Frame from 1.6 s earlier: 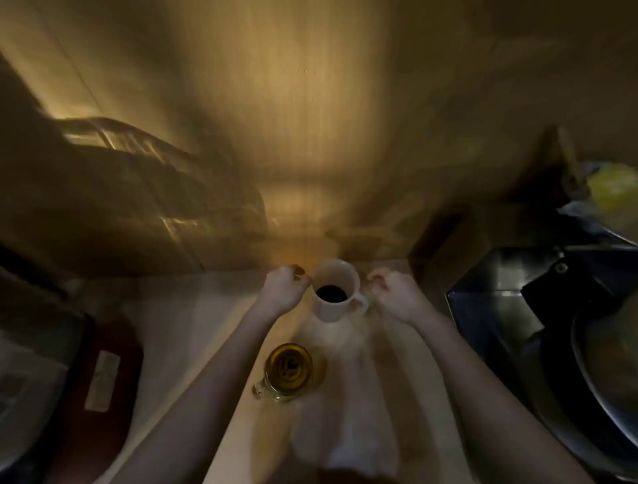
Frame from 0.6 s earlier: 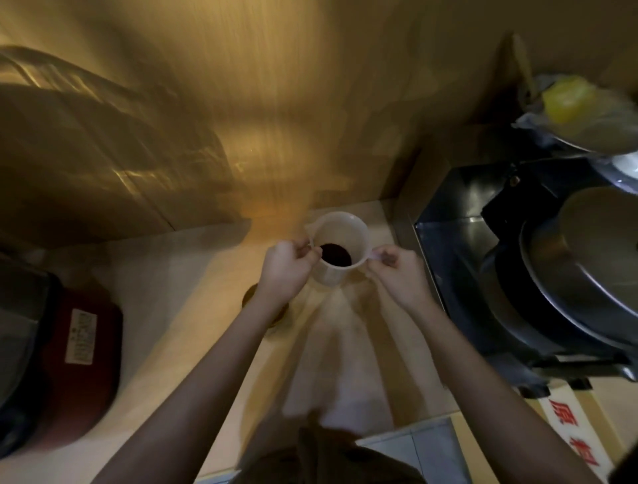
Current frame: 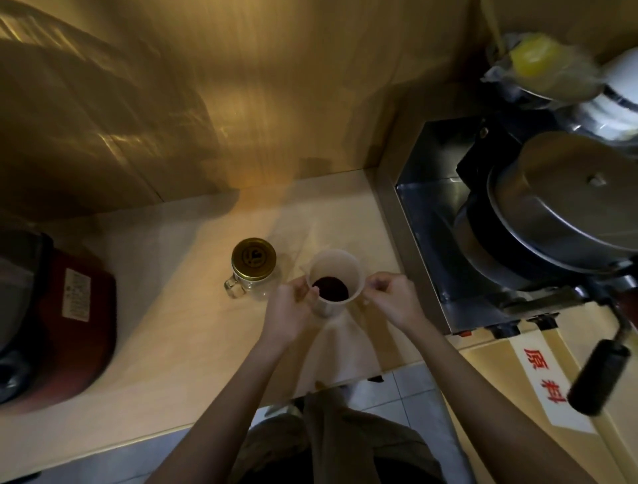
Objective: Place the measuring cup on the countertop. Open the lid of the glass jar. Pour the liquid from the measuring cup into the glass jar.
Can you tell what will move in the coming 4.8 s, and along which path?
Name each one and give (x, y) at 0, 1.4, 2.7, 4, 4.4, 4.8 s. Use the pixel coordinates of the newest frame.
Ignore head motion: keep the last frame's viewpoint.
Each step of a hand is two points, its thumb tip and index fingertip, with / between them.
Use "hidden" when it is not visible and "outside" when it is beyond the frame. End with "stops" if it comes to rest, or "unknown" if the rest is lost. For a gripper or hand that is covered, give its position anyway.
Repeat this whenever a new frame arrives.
translucent plastic measuring cup: (334, 282) (332, 306) (332, 306) (329, 284) (325, 259) (309, 241)
gold metal jar lid: (253, 258) (248, 257) (299, 246) (296, 252) stops
left hand: (314, 286)/(317, 289) (265, 288)/(240, 251) (268, 285)/(247, 249) (269, 283)/(236, 259) (232, 277)/(239, 272) (224, 266)/(244, 285)
right hand: (362, 291)/(363, 294) (240, 277)/(241, 227) (306, 267)/(293, 229) (351, 277)/(355, 304) (341, 234)/(347, 256) (323, 200)/(329, 226)

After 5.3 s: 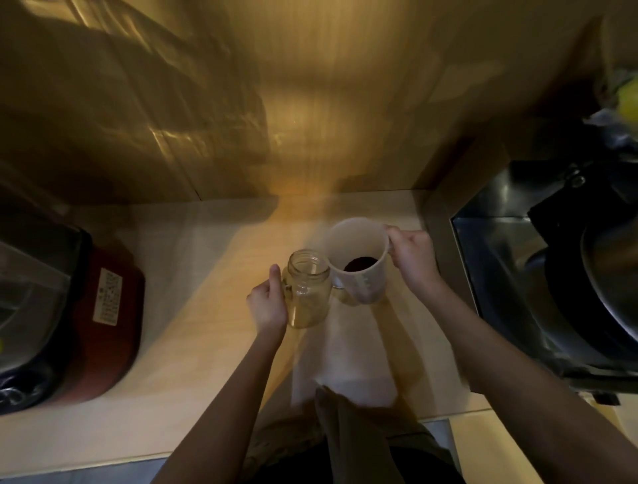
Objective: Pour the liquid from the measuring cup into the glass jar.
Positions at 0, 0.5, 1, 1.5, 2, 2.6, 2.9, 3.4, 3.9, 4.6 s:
translucent plastic measuring cup: (358, 258) (362, 241) (368, 236) (375, 219) (374, 213) (381, 204) stops
left hand: (275, 265)/(281, 299) (290, 252)/(278, 292) (294, 260)/(289, 298) (290, 261)/(286, 301) (289, 259)/(284, 296) (289, 258)/(290, 291) (288, 257)/(290, 287) (286, 255)/(289, 289) stops
right hand: (381, 227)/(378, 251) (361, 198)/(375, 231) (341, 203)/(369, 230) (342, 199)/(375, 230) (334, 195)/(368, 223) (318, 202)/(356, 224) (327, 208)/(365, 228) (313, 191)/(352, 215) (311, 189)/(357, 217) (304, 192)/(352, 217)

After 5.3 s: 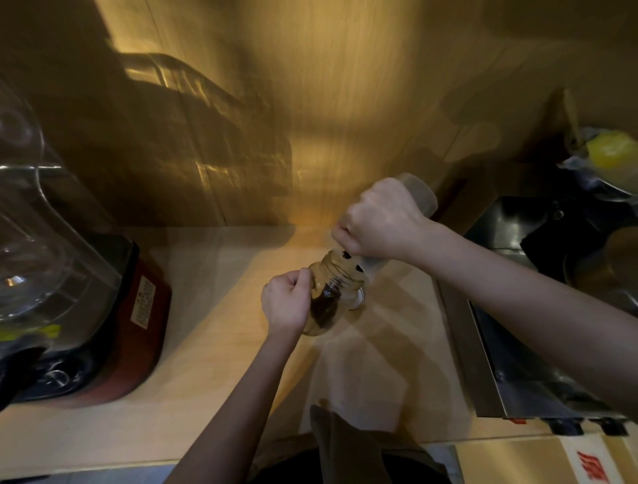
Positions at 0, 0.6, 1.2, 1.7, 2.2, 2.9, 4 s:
translucent plastic measuring cup: (384, 224) (380, 217) (380, 213) (382, 205) (383, 195) (380, 189) (378, 184)
glass jar with handle: (329, 291) (330, 288) (332, 286) (336, 284) (338, 281) stops
left hand: (303, 268)/(308, 295) (302, 263)/(303, 294) (304, 262)/(310, 289) (308, 260)/(315, 286) (308, 256)/(311, 285) (306, 251)/(308, 280) (306, 252)/(306, 278)
right hand: (334, 219)/(364, 238) (336, 217)/(363, 235) (333, 210)/(366, 231) (338, 209)/(367, 224) (337, 202)/(367, 214) (339, 192)/(371, 209) (335, 196)/(364, 209)

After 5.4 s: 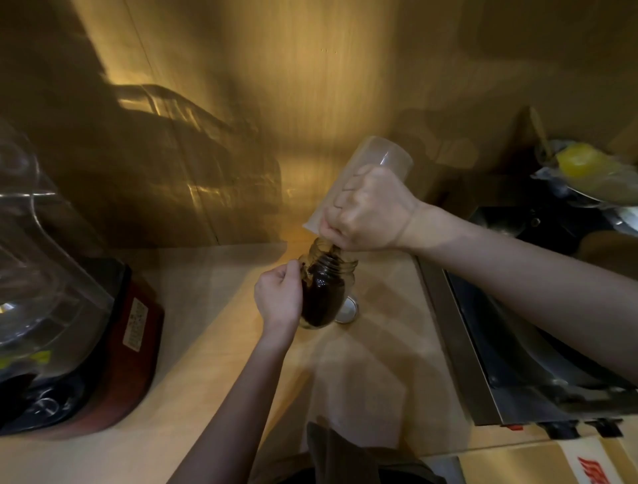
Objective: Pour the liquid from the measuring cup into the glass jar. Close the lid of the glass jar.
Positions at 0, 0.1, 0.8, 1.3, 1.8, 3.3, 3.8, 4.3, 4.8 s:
translucent plastic measuring cup: (360, 190) (358, 191) (352, 215) (348, 230) (345, 245) (325, 255) stops
glass jar with handle: (325, 285) (326, 286) (327, 286) (321, 284) (292, 313) (308, 325) (308, 324) (308, 323) (297, 328)
gold metal jar lid: (346, 309) (346, 309) (346, 309) (346, 309) (346, 309) (346, 309) (341, 306) (346, 307) (308, 314)
left hand: (292, 261)/(298, 286) (293, 261)/(297, 287) (294, 259)/(298, 286) (293, 262)/(300, 298) (259, 301)/(275, 309) (283, 316)/(292, 328) (273, 318)/(283, 316) (322, 345)/(296, 302) (318, 347)/(298, 303)

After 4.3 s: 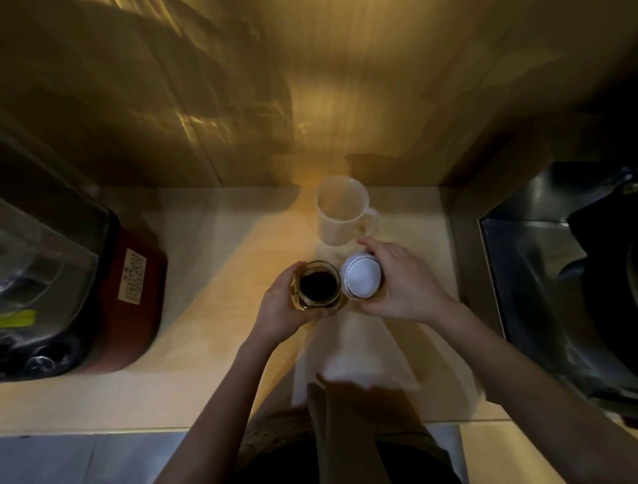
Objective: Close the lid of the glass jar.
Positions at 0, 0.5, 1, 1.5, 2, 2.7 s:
glass jar with handle: (317, 286) (305, 291) stops
gold metal jar lid: (362, 275) (317, 282) (310, 284) (317, 284) stops
right hand: (358, 306)/(358, 239) (314, 315)/(296, 250) (297, 300)/(303, 262) (314, 287)/(347, 280) (308, 303)/(341, 269) (317, 308)/(300, 255)

